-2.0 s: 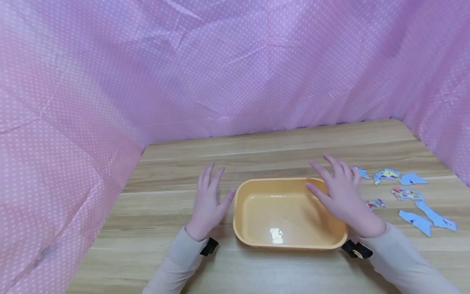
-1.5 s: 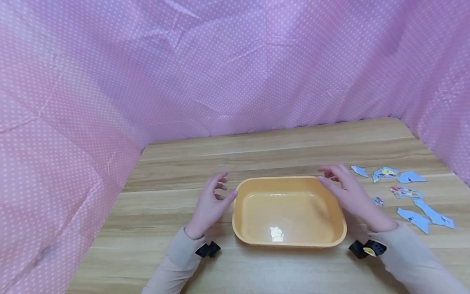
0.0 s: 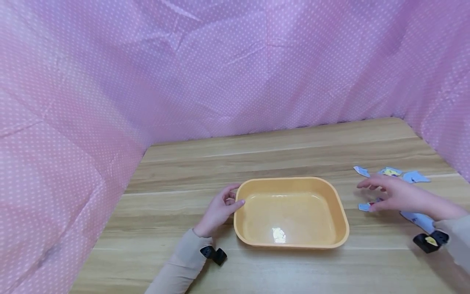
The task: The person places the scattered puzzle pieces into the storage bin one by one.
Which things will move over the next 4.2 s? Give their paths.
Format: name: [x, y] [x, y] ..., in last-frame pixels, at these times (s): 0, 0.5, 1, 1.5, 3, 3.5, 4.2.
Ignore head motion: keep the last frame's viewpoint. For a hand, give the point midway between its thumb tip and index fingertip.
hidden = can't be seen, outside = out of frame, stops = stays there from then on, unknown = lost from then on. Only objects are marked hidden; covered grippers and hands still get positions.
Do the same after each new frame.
small blue puzzle piece with red cartoon print: [370, 206] [370, 206] [370, 206] [372, 210] [371, 205] [352, 193] [301, 183]
right hand: [366, 200] [368, 209] [369, 210] [373, 213] [364, 201] [345, 187] [297, 176]

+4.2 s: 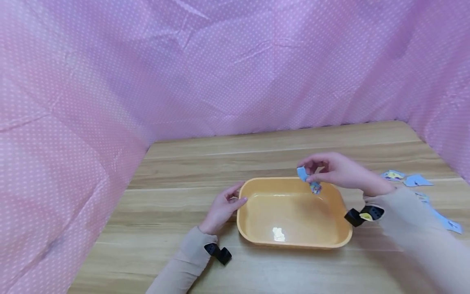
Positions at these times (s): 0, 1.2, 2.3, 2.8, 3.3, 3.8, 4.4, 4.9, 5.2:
small blue puzzle piece with red cartoon print: [309, 180] [263, 181] [260, 205] [260, 207] [257, 207] stops
right hand: [302, 175] [257, 176] [253, 204] [255, 204] [252, 205] [252, 205] [252, 204] [253, 199] [253, 194]

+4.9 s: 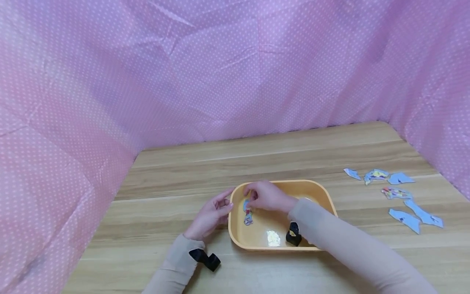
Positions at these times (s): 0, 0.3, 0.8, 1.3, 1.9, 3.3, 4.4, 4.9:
right hand: [244, 203] [243, 199] [247, 190] [272, 185] [321, 199] [403, 218] unknown

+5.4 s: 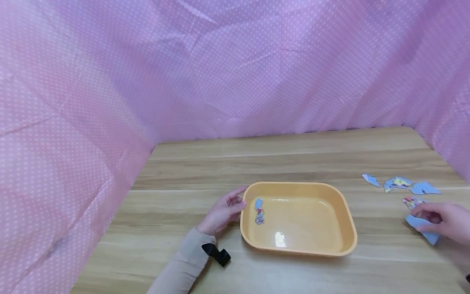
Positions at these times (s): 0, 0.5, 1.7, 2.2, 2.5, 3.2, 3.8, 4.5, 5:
wide blue puzzle piece with dark mark: [424, 228] [386, 216] [308, 180] [288, 176] [281, 178] [274, 194] [274, 202] [274, 207] [274, 209]
right hand: [415, 225] [386, 212] [307, 174] [288, 172] [281, 174] [271, 192] [270, 199] [270, 204] [269, 208]

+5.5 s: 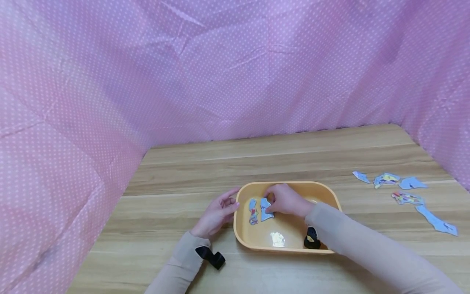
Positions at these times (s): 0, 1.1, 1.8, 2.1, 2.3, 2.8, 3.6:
right hand: [262, 207] [263, 206] [262, 193] [267, 187] [274, 186] [293, 194] [330, 199]

